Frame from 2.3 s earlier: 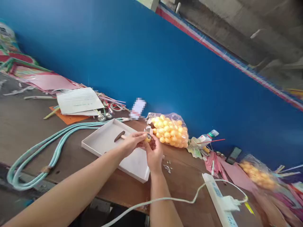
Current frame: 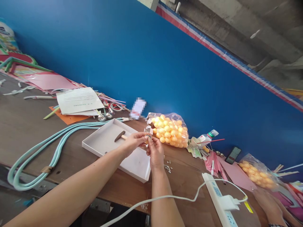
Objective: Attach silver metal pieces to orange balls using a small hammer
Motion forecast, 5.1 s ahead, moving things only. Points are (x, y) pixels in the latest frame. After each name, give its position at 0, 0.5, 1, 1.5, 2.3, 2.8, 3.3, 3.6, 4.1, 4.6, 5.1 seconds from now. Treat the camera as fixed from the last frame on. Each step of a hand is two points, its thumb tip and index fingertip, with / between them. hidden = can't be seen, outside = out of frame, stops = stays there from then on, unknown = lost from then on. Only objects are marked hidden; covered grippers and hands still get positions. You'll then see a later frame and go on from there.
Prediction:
small hammer with wooden handle: (124, 137) (139, 145) (140, 145) (151, 131) (149, 143) (149, 144) (153, 146) (149, 151) (151, 152) (155, 150) (151, 147)
orange ball with silver metal pieces: (147, 138) (137, 127) (138, 127) (133, 125) (137, 126) (136, 126) (139, 127) (139, 128) (139, 127) (140, 129) (141, 130)
left hand: (151, 137)/(152, 135) (138, 124)/(137, 122) (138, 124)/(139, 122) (133, 122)/(133, 120) (136, 123)/(137, 120) (137, 124)/(138, 120) (137, 123)/(141, 122) (138, 124)/(141, 121) (140, 124)/(141, 122) stops
right hand: (150, 138)/(149, 138) (142, 148)/(143, 142) (142, 149)/(142, 148) (152, 144)/(151, 149) (150, 158)/(149, 157) (150, 160)/(150, 158) (155, 162)/(155, 158) (155, 167)/(154, 161) (156, 168)/(155, 163) (158, 167)/(158, 161) (155, 165)/(155, 157)

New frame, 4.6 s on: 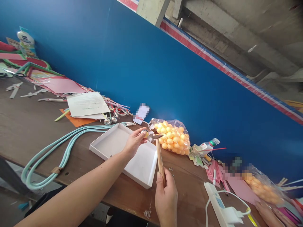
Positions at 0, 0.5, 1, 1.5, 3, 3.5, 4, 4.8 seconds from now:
small hammer with wooden handle: (159, 156) (155, 153) (151, 153) (144, 160) (145, 162) stops
orange ball with silver metal pieces: (145, 134) (146, 135) (138, 130) (140, 130) (144, 135) (144, 134) (147, 138) (152, 142)
left hand: (147, 131)/(147, 129) (146, 131)/(147, 128) (138, 128)/(138, 125) (141, 128)/(140, 124) (145, 132)/(145, 129) (146, 133)/(145, 130) (148, 134)/(149, 132) (152, 139)/(154, 136)
right hand: (161, 173)/(161, 168) (158, 171)/(159, 163) (157, 171)/(157, 164) (153, 164)/(151, 158) (168, 148)/(168, 147) (149, 144)/(150, 143) (154, 144)/(153, 144) (156, 144)/(156, 143)

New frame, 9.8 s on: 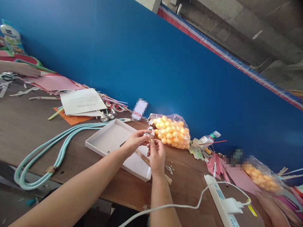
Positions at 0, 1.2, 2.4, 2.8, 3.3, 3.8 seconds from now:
small hammer with wooden handle: (144, 158) (152, 135) (148, 139) (146, 140) (149, 141) (149, 144)
orange ball with silver metal pieces: (147, 137) (136, 126) (139, 128) (138, 130) (139, 129) (132, 127)
left hand: (151, 135)/(151, 133) (134, 122)/(136, 120) (138, 124)/(141, 121) (139, 125)/(141, 122) (137, 124)/(141, 123) (131, 123)/(133, 122)
right hand: (152, 140)/(150, 142) (151, 145)/(153, 134) (149, 148)/(147, 138) (147, 148)/(145, 139) (150, 150)/(149, 141) (151, 152)/(152, 145)

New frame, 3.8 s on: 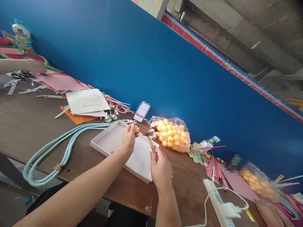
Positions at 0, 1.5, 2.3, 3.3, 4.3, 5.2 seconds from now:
small hammer with wooden handle: (152, 146) (174, 176) stops
orange ball with silver metal pieces: (136, 129) (149, 139) (148, 138) (147, 137) (149, 138) (150, 140)
left hand: (135, 125)/(137, 124) (155, 139)/(153, 136) (153, 137)/(152, 136) (152, 136)/(151, 136) (149, 133)/(152, 137) (151, 136)/(153, 136)
right hand: (154, 154)/(154, 147) (190, 156)/(188, 153) (182, 160)/(180, 160) (152, 145)/(150, 144) (157, 142)/(155, 143) (155, 142)/(155, 141)

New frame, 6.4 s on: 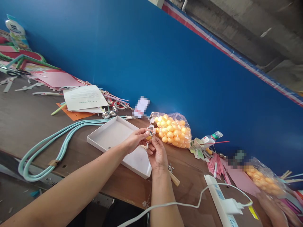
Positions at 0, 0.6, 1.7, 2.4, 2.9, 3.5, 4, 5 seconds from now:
small hammer with wooden handle: (169, 173) (169, 173) (169, 173) (169, 173) (169, 173) (169, 173) (169, 173) (153, 137)
orange ball with silver metal pieces: (149, 136) (148, 136) (149, 136) (149, 136) (148, 136) (148, 136) (149, 135) (137, 125)
left hand: (151, 132)/(153, 132) (151, 132)/(153, 132) (151, 133)/(153, 133) (151, 132)/(154, 133) (151, 132)/(153, 133) (152, 133)/(153, 133) (152, 133)/(153, 133) (137, 121)/(139, 123)

